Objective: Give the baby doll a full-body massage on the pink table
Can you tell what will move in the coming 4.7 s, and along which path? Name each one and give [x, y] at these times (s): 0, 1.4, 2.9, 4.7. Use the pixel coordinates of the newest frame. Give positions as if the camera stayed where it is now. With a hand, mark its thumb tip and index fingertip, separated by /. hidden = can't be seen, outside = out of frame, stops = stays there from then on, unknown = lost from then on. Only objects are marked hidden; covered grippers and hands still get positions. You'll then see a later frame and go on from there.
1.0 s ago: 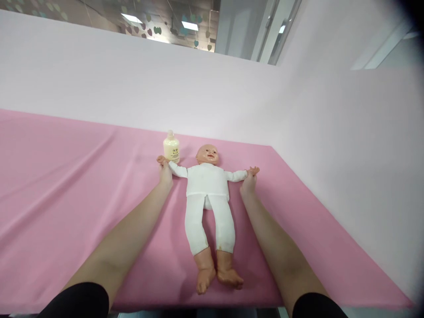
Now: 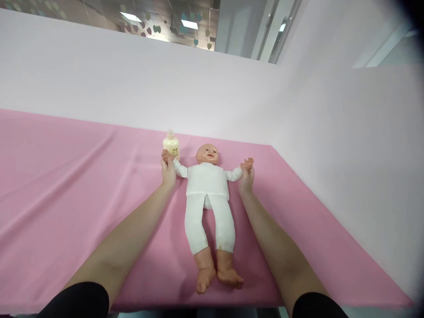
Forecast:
right hand: [244, 166]/[248, 159] [249, 168]/[251, 163] [222, 175]/[217, 164] [248, 166]/[250, 161]

